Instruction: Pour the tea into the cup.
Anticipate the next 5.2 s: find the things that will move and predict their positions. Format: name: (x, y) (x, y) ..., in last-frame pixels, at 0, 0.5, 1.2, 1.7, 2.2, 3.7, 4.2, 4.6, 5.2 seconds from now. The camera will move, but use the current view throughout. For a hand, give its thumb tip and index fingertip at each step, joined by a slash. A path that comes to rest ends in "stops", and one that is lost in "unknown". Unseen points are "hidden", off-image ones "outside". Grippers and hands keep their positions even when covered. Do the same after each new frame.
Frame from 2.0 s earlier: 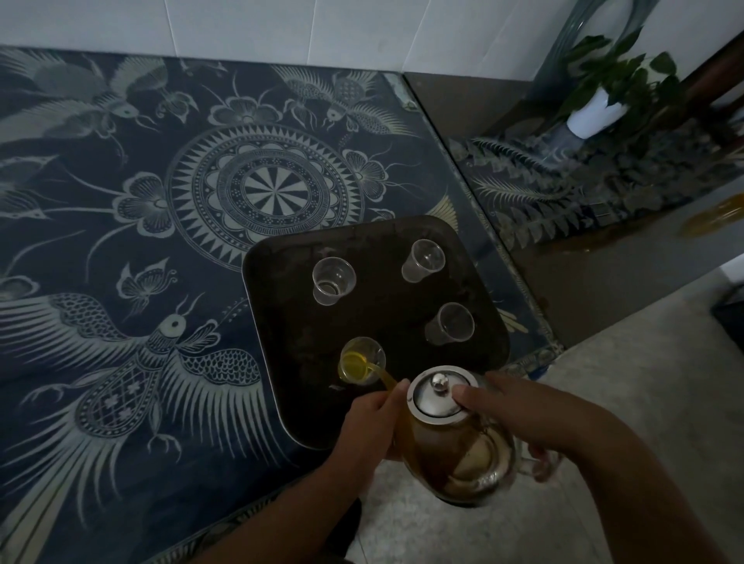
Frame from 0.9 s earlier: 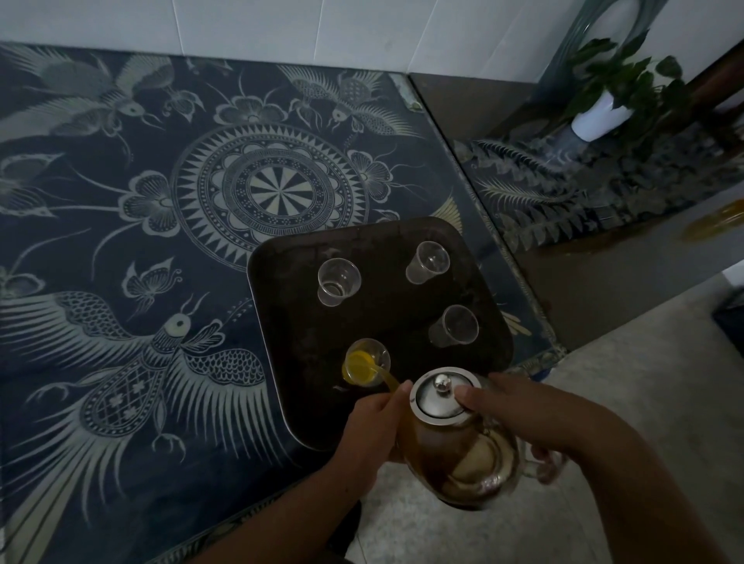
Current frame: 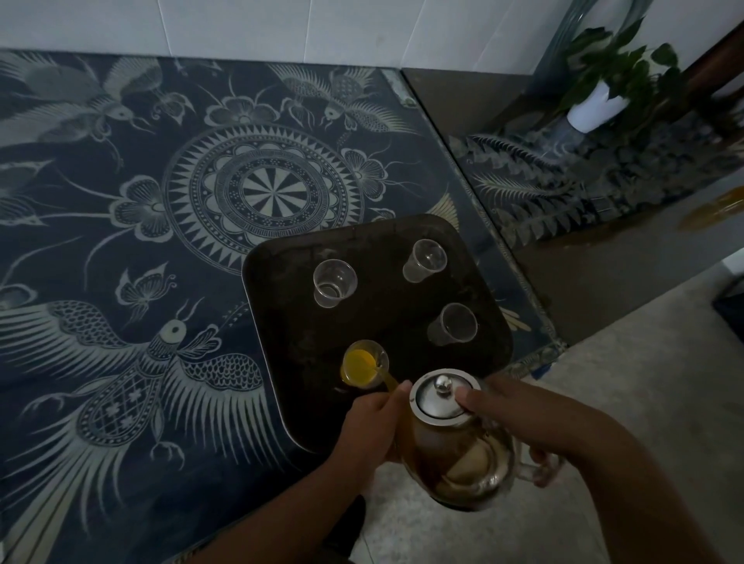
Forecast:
glass teapot with metal lid: (459, 443) (456, 443) (460, 447) (530, 432) (570, 422) (544, 381) (540, 377) stops
left hand: (405, 380)/(414, 410) (405, 381)/(408, 409) (409, 387)/(408, 419) (477, 376)/(479, 402) (523, 369)/(522, 391) (492, 331)/(493, 356) (490, 329)/(494, 352) (486, 333)/(493, 358) (495, 328)/(495, 353)
right hand: (455, 383)/(469, 397) (455, 385)/(460, 397) (469, 396)/(471, 386) (550, 389)/(531, 381) (597, 384)/(571, 378) (554, 329)/(562, 352) (545, 323)/(548, 348) (543, 325)/(548, 348) (538, 322)/(543, 342)

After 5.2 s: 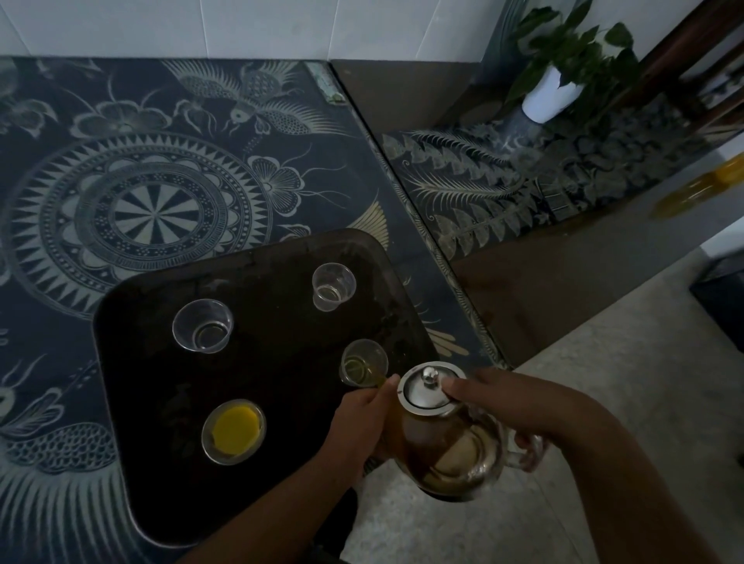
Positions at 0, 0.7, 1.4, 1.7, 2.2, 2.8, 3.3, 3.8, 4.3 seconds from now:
glass teapot with metal lid: (445, 434) (449, 436) (452, 436) (453, 436) (456, 436) (457, 435) (458, 436) (453, 433) (461, 421)
right hand: (438, 371)/(455, 387) (441, 372)/(462, 398) (439, 373)/(458, 397) (439, 373)/(458, 398) (443, 370)/(459, 393) (440, 371)/(461, 397) (445, 369)/(465, 391) (443, 367)/(459, 392) (459, 365)/(461, 380)

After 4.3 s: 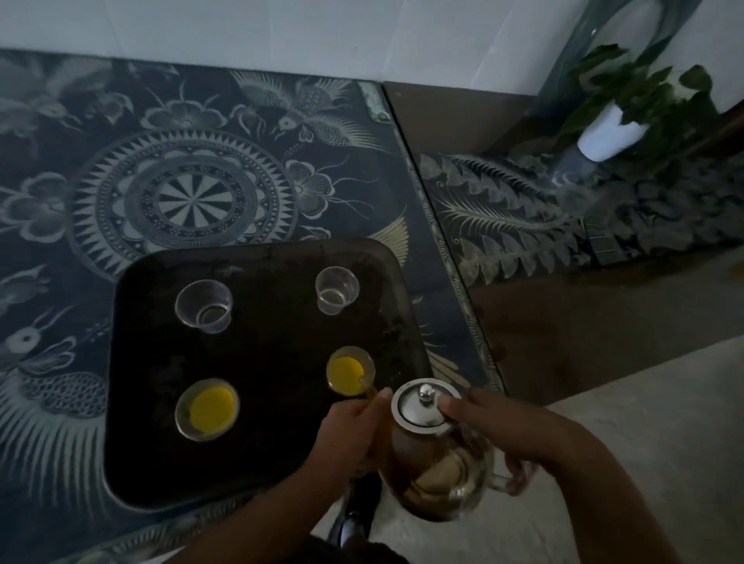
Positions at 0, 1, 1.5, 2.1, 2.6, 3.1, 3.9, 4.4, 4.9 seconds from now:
glass teapot with metal lid: (436, 452) (498, 390) (453, 323) (430, 309) (437, 306) (430, 306) (429, 303) stops
left hand: (386, 388)/(394, 417) (440, 339)/(438, 365) (400, 280)/(406, 301) (376, 279)/(389, 292) (381, 280)/(397, 296) (375, 281)/(394, 293) stops
right hand: (440, 390)/(444, 408) (518, 342)/(498, 348) (465, 272)/(453, 282) (420, 258)/(432, 271) (412, 256)/(435, 277) (403, 255)/(434, 277) (395, 250)/(425, 276) (398, 251)/(427, 277) (395, 245)/(427, 274)

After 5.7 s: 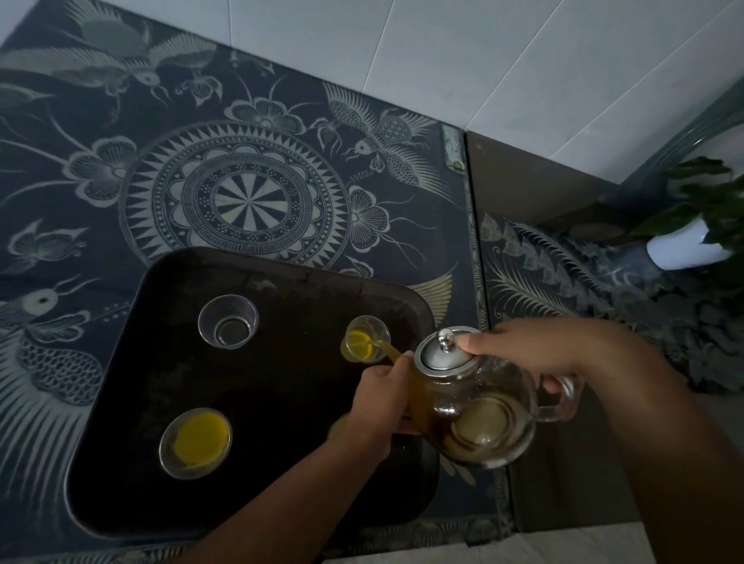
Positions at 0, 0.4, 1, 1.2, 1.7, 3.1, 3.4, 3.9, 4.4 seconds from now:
glass teapot with metal lid: (472, 400) (466, 394) (472, 399) (473, 400) (476, 397) (467, 398) (470, 400) (484, 428) (471, 467)
left hand: (410, 352)/(427, 370) (408, 348)/(425, 358) (413, 351)/(430, 368) (413, 355)/(430, 370) (415, 352)/(431, 369) (409, 341)/(418, 362) (422, 333)/(415, 354) (438, 342)/(429, 375) (408, 377)/(406, 405)
right hand: (454, 341)/(471, 366) (448, 333)/(471, 360) (456, 337)/(479, 375) (452, 346)/(477, 378) (460, 345)/(479, 372) (472, 338)/(473, 365) (492, 345)/(480, 364) (559, 391)/(512, 363) (563, 444)/(505, 387)

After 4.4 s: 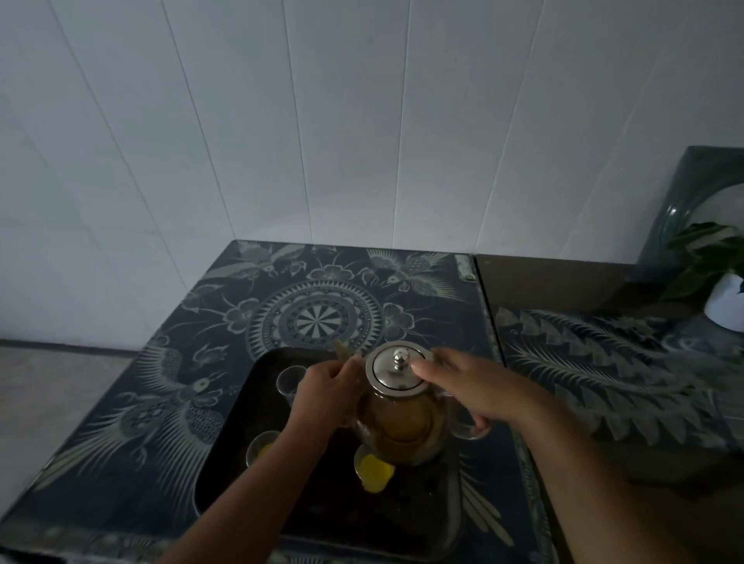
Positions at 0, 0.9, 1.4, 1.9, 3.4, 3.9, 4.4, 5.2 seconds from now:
glass teapot with metal lid: (401, 406) (335, 396) (315, 403) (326, 415) (322, 404) stops
left hand: (359, 353)/(367, 378) (313, 348)/(313, 376) (299, 358)/(308, 386) (309, 375)/(314, 402) (305, 372)/(314, 392) stops
right hand: (414, 354)/(420, 359) (332, 351)/(355, 361) (316, 357)/(347, 355) (325, 369)/(340, 375) (317, 353)/(333, 378) (316, 351)/(331, 374) (297, 344)/(330, 376) (296, 346)/(331, 378)

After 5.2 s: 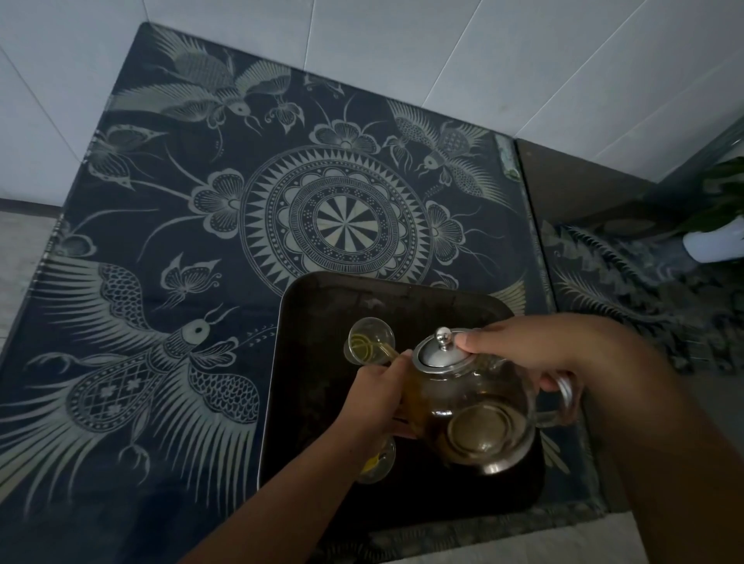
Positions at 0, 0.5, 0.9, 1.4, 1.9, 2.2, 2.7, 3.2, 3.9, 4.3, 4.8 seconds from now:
right hand: (447, 337)/(455, 358) (450, 341)/(459, 362) (450, 340)/(458, 362) (449, 336)/(462, 366) (449, 335)/(464, 364) (447, 339)/(465, 359) (447, 337)/(478, 368) (450, 335)/(476, 363) (446, 339)/(475, 361) (447, 334)/(471, 355) (442, 336)/(473, 361)

